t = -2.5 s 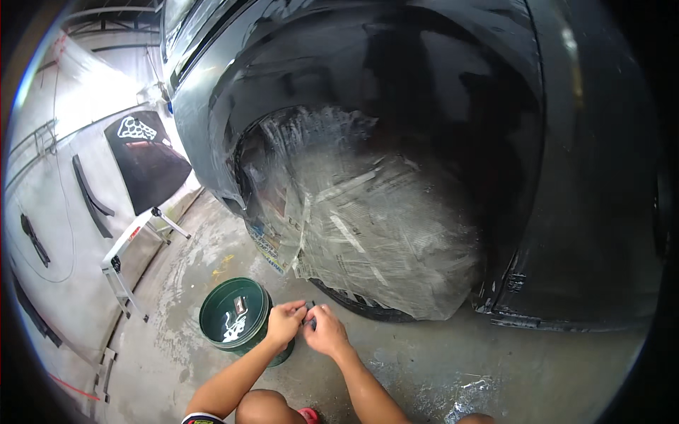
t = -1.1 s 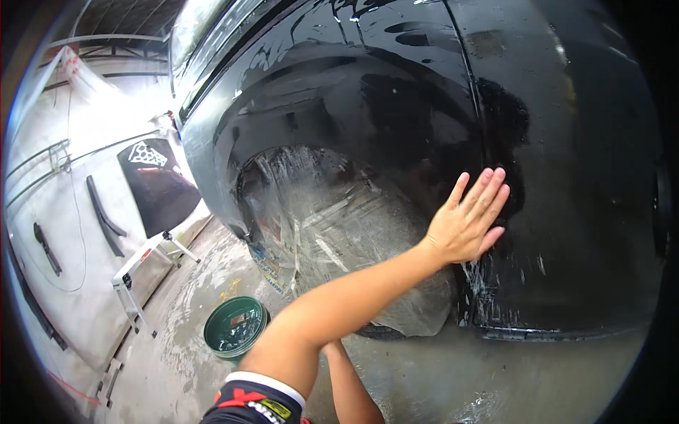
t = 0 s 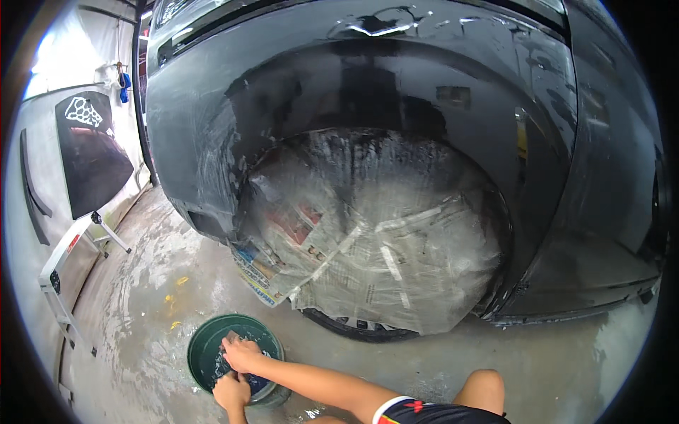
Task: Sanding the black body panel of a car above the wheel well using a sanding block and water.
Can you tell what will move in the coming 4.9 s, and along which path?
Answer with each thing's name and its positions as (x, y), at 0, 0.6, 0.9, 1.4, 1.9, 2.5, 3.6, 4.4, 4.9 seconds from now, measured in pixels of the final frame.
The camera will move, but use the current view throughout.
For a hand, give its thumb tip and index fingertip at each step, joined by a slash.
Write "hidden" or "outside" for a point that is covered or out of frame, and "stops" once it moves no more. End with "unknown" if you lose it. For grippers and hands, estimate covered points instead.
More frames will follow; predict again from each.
dark sandpaper sanding block: (230, 341) (226, 322) (470, 171) (521, 238) (375, 95) (385, 110) (294, 111) (397, 91) (480, 138)
left hand: (239, 373)/(236, 376) (245, 373)/(241, 380) (269, 320)/(264, 324) (398, 251)/(397, 253) (427, 253)/(428, 253) (443, 275)/(443, 276) (436, 256)/(436, 264) (436, 267)/(437, 271) (443, 267)/(443, 273)
right hand: (225, 353)/(227, 343) (232, 317)/(233, 309) (467, 153)/(453, 153) (524, 254)/(521, 236) (401, 109)/(376, 102) (399, 114)/(374, 107) (318, 115)/(291, 116) (401, 97)/(377, 86) (482, 140)/(465, 125)

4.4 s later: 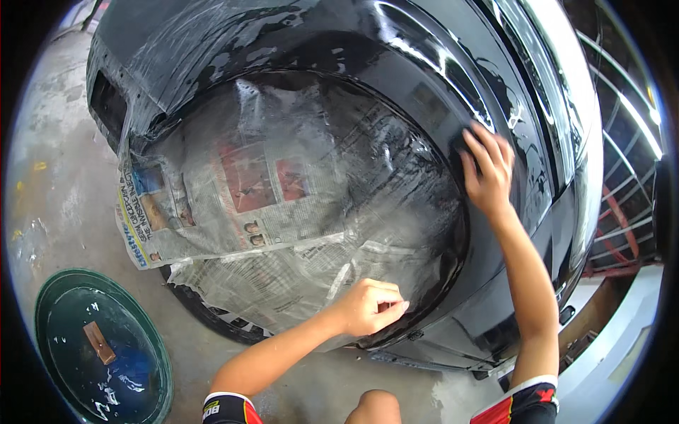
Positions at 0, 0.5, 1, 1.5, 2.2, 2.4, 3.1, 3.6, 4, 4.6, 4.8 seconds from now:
dark sandpaper sanding block: (467, 141) (477, 215) (474, 250) (471, 227) (477, 224) (445, 157) (462, 277) (449, 290) (436, 310) (430, 306) (433, 296)
left hand: (404, 304)/(398, 307) (415, 307)/(409, 311) (414, 302)/(409, 307) (412, 269)/(407, 283) (419, 271)/(412, 286) (426, 290)/(416, 299) (406, 256)/(399, 273) (369, 222)/(369, 238) (358, 192)/(368, 216) (286, 144)/(302, 179) (273, 135)/(289, 172)
right hand: (460, 145)/(460, 124) (472, 215)/(476, 199) (470, 244)/(476, 232) (465, 233)/(471, 221) (471, 224)/(474, 211) (447, 169)/(447, 154) (459, 272)/(467, 263) (447, 284)/(457, 276) (431, 305)/(441, 299) (421, 307)/(433, 303) (424, 298)/(437, 294)

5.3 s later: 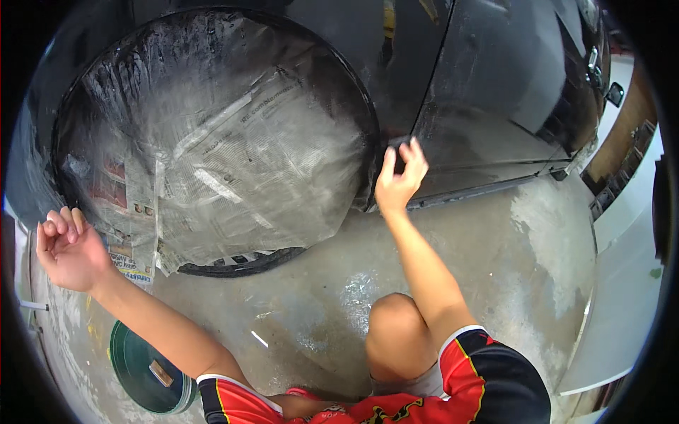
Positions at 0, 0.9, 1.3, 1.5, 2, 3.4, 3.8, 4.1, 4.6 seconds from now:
dark sandpaper sanding block: (399, 152) (406, 22) outside outside outside outside outside outside (440, 69)
left hand: (41, 228)/(53, 234) (59, 209)/(76, 215) (85, 195)/(106, 202) (123, 180)/(146, 192) (130, 181)/(155, 192) (148, 189)/(166, 202) (148, 179)/(173, 197) (119, 185)/(143, 203) (104, 190)/(131, 210)
right hand: (388, 149)/(399, 145) (400, 27)/(407, 15) outside outside outside outside outside outside (429, 56)/(440, 40)

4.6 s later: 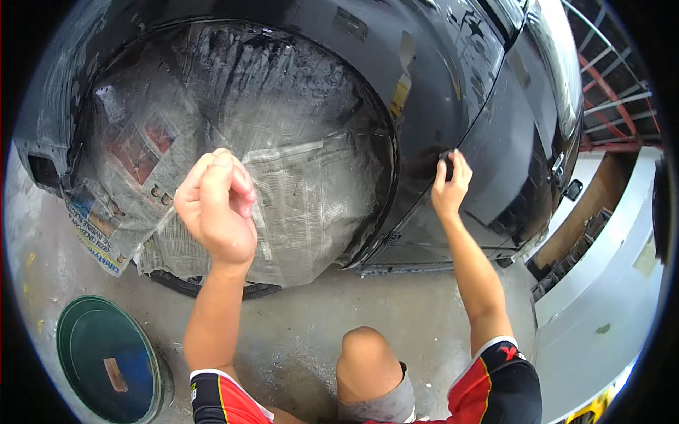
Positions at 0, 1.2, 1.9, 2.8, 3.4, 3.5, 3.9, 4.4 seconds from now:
dark sandpaper sanding block: (447, 165) (426, 164) (235, 326) (221, 318) (103, 353) (104, 351) (71, 323) hidden
left hand: (209, 152)/(228, 188) (143, 154)/(165, 180) (89, 339)/(95, 340) (342, 8)/outside (60, 342)/(56, 341) (63, 334)/(58, 333) (69, 344)/(61, 340) (72, 345)/(63, 341)
right hand: (442, 154)/(454, 145) (409, 158)/(416, 142) (246, 321)/(240, 313) (217, 324)/(208, 317) (103, 359)/(100, 343) (108, 352)/(105, 338) (69, 323)/(64, 306) (287, 146)/(299, 134)

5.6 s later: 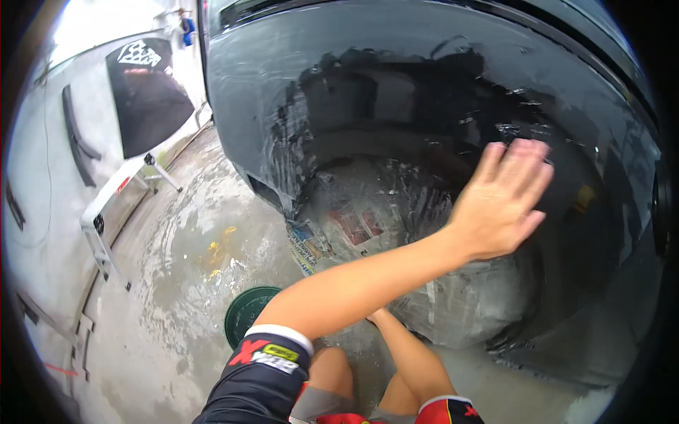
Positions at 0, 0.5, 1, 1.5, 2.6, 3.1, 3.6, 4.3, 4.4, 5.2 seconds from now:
dark sandpaper sanding block: hidden (397, 314) (332, 325) (279, 328) (450, 79) (439, 75) (434, 68) (337, 87) (361, 80) (406, 138)
left hand: (541, 216)/(544, 166) (332, 82)/(305, 91) (511, 176)/(508, 131) (245, 290)/(241, 293) (249, 296)/(246, 301) (248, 300)/(246, 305) (244, 298)/(242, 305) stops
right hand: (357, 278)/(352, 280) (391, 311)/(397, 301) (368, 315)/(371, 301) (280, 335)/(283, 327) (468, 98)/(444, 77) (468, 84)/(437, 65) (455, 72)/(426, 58) (351, 84)/(333, 82) (383, 79)/(358, 75) (418, 140)/(395, 138)

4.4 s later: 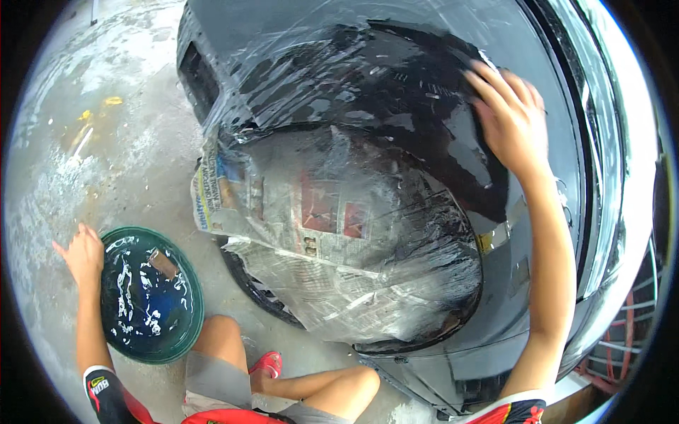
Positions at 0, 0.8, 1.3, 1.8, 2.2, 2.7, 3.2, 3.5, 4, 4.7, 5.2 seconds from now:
dark sandpaper sanding block: (474, 83) (466, 174) (407, 140) (370, 119) (436, 131) (441, 156) (458, 188) (484, 248) (501, 252) (384, 113) (335, 107)
right hand: (491, 108)/(484, 82) (472, 185)/(456, 163) (423, 152)/(400, 135) (401, 134)/(372, 115) (447, 146)/(427, 123) (456, 172)/(439, 150) (470, 202)/(459, 181) (481, 257)/(482, 241) (495, 257)/(497, 241) (410, 133)/(383, 109) (360, 120)/(334, 105)

